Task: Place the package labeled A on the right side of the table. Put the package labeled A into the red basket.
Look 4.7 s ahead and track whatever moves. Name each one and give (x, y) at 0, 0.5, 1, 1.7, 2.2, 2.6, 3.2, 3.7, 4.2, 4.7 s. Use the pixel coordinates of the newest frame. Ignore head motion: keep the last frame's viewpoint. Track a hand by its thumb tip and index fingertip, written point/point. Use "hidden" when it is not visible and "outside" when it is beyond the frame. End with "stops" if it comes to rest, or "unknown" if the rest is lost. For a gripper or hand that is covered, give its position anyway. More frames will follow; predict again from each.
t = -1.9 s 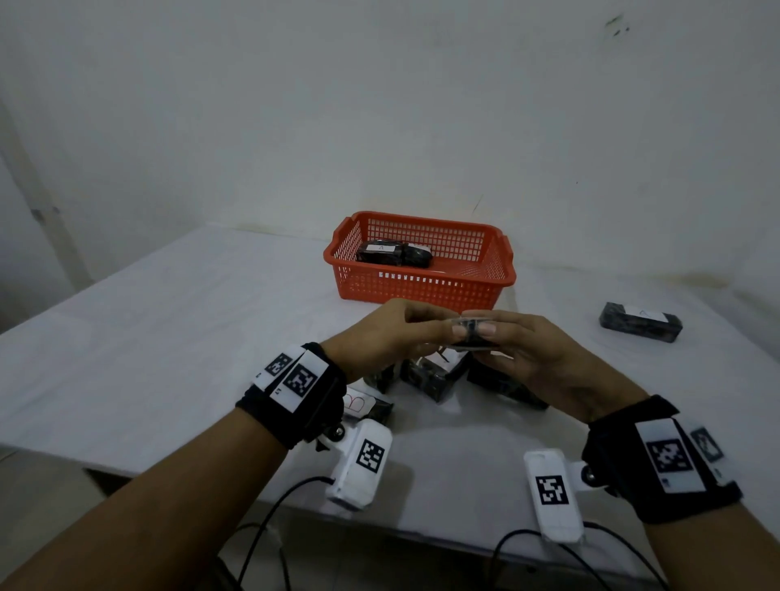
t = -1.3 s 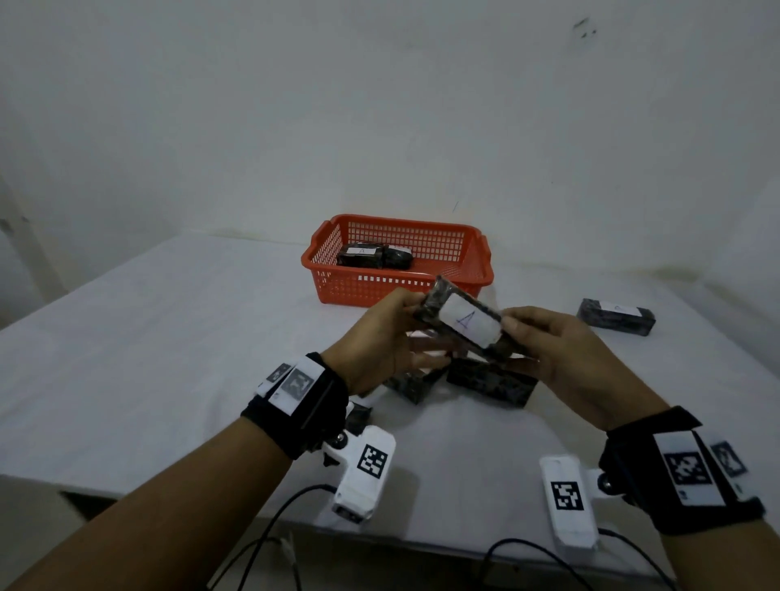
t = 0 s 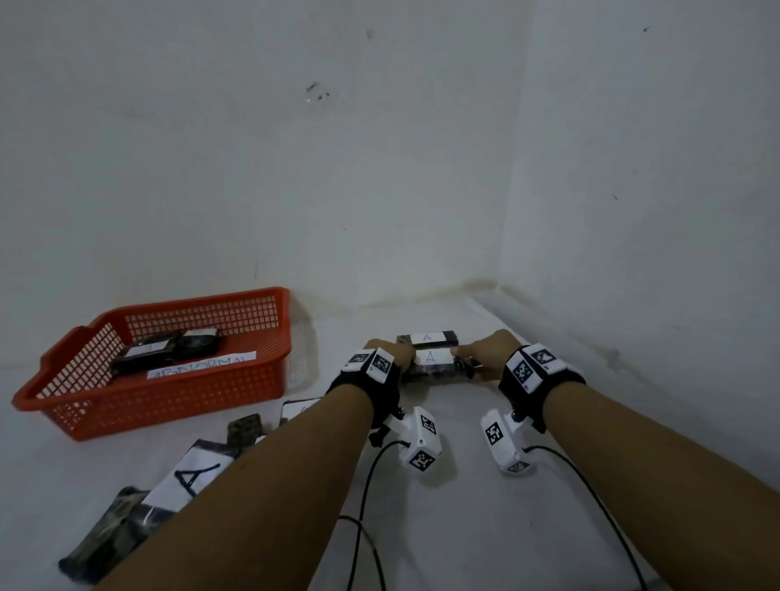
thick dark package with bold A label: (180, 490) (180, 490) (180, 490) (180, 490) (188, 498) (204, 482) (173, 437) (155, 414) (158, 406) (155, 407)
right hand: (450, 355)/(466, 361) (450, 355)/(474, 362) (451, 338)/(473, 322) (182, 457)/(203, 396) (197, 521)/(174, 446) (218, 507)/(189, 446) (182, 456)/(183, 398) (134, 420)/(172, 383) (146, 431)/(166, 379) (165, 429)/(177, 371)

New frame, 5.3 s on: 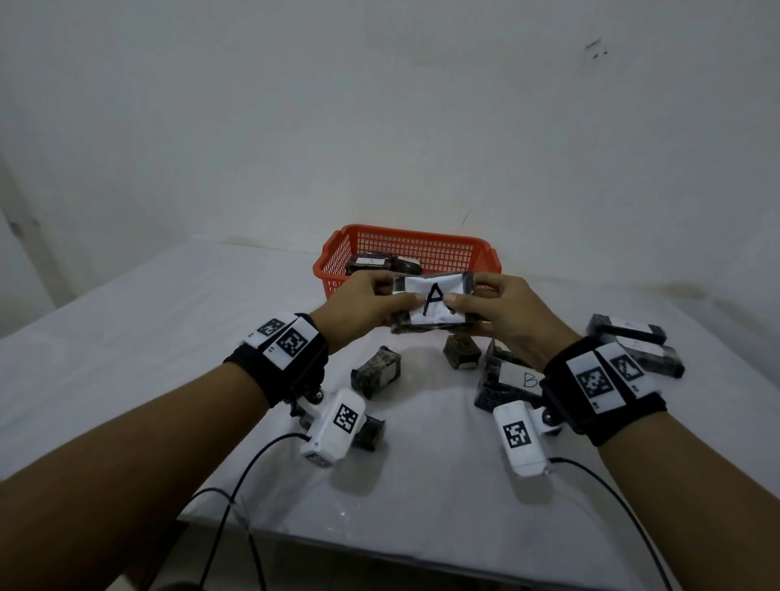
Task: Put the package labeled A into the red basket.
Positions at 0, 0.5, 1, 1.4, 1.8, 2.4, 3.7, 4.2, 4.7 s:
left hand: (420, 296)/(424, 285) (416, 302)/(422, 280) (430, 314)/(429, 281) (425, 302)/(431, 293) (424, 316)/(426, 292) (427, 301)/(428, 293) (434, 308)/(438, 294) (429, 325)/(425, 283) (433, 297)/(428, 268)
right hand: (446, 299)/(446, 286) (438, 312)/(438, 289) (452, 295)/(443, 293) (441, 300)/(439, 290) (445, 319)/(446, 288) (448, 301)/(446, 289) (455, 302)/(438, 296) (445, 326)/(441, 284) (432, 312)/(441, 268)

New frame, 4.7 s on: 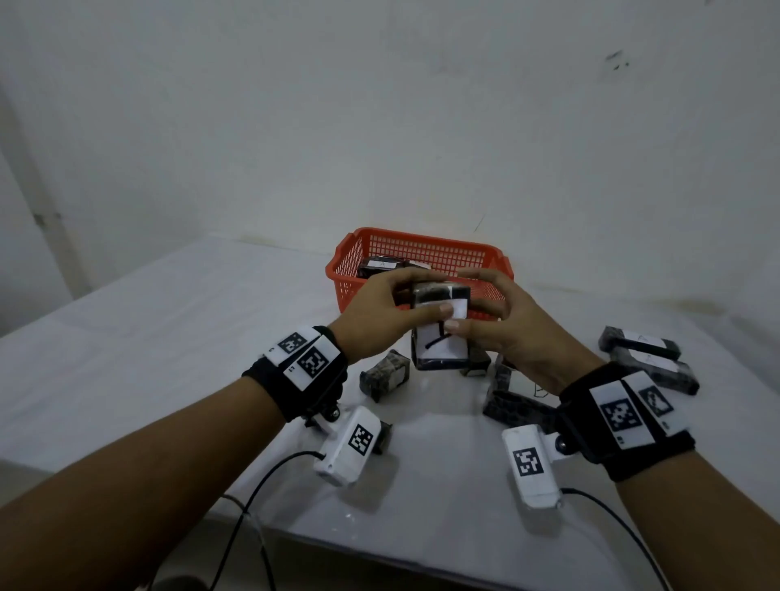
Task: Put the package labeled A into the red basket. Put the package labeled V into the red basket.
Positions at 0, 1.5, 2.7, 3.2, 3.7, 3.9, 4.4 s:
thick dark package with bold A label: (440, 325) (454, 254) (452, 262) (446, 269) (455, 273) stops
left hand: (446, 307)/(442, 277) (430, 232)/(451, 264) (357, 239)/(353, 233) (364, 248)/(355, 241) (362, 226)/(362, 225) (397, 177)/(384, 167) (403, 208)/(385, 176)
right hand: (445, 321)/(455, 278) (472, 258)/(466, 250) (458, 257)/(461, 244) (454, 260)/(464, 266) (458, 236)/(468, 239) (454, 199)/(471, 211) (425, 208)/(464, 176)

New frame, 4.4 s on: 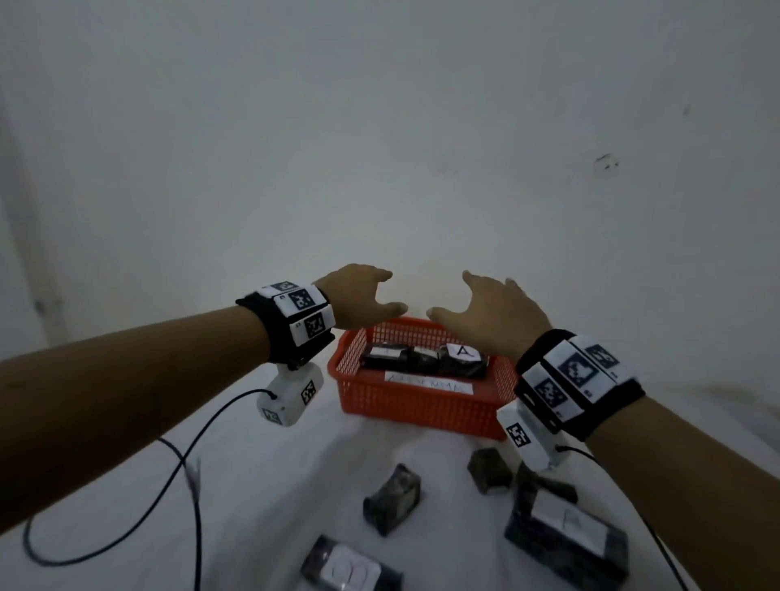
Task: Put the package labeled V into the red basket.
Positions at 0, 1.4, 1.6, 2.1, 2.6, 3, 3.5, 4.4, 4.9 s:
small camouflage package with A label: (392, 498) (403, 472) (407, 466) (411, 464) (418, 464) (416, 460) (424, 478) stops
left hand: (407, 306)/(388, 271) (385, 471)/(394, 461) (397, 490)/(403, 448) (392, 479)/(401, 448) (401, 475)/(408, 442) (402, 485)/(407, 432) (404, 469)/(413, 452) (405, 482)/(409, 448) (402, 497)/(406, 452)
right hand: (430, 310)/(468, 273) (408, 504)/(404, 456) (408, 489)/(414, 450) (420, 486)/(422, 444) (429, 468)/(428, 435) (439, 470)/(433, 448) (440, 468)/(436, 449) (435, 490)/(435, 455) (438, 501)/(440, 454)

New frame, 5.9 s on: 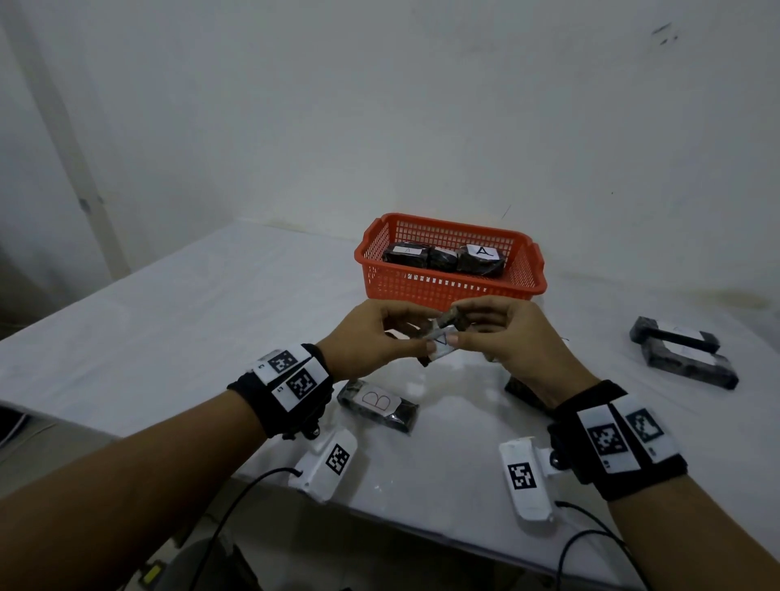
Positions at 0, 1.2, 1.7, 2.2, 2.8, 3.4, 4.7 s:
small camouflage package with A label: (440, 335) (452, 332) (458, 322) (454, 325) (458, 334) (450, 315) (422, 234)
left hand: (437, 344)/(441, 316) (443, 330)/(452, 316) (454, 349)/(450, 291) (449, 341)/(450, 304) (446, 350)/(442, 300) (449, 328)/(434, 292) (384, 235)/(374, 240)
right hand: (449, 336)/(453, 308) (456, 339)/(451, 318) (460, 319)/(452, 312) (455, 315)/(448, 318) (465, 336)/(459, 308) (458, 310)/(446, 302) (431, 231)/(436, 231)

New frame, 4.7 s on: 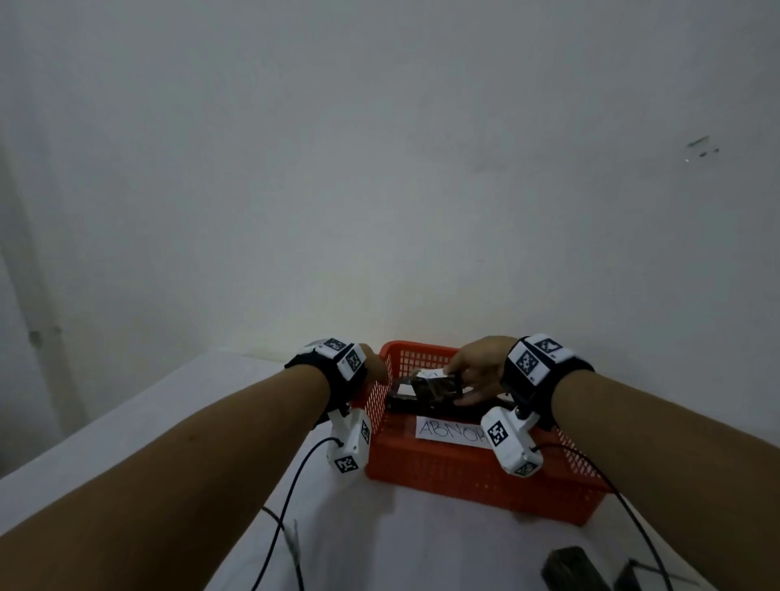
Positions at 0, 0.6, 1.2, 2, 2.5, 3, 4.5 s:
small camouflage package with A label: (436, 386) (417, 410) (414, 411) (401, 410) (406, 416) stops
small olive-brown wrapped package: (573, 570) (573, 570) (573, 570) (573, 570) (573, 570) (573, 570) (573, 542)
left hand: (386, 381)/(373, 386) (374, 384)/(374, 391) (377, 384)/(375, 391) (375, 386)/(376, 392) (394, 329)/(375, 336) (443, 350)/(439, 315) (597, 587)/(579, 551)
right hand: (447, 377)/(453, 376) (428, 405)/(433, 399) (420, 408)/(414, 393) (416, 421)/(415, 402) (427, 367)/(434, 343) (472, 412)/(487, 338) outside/(580, 554)

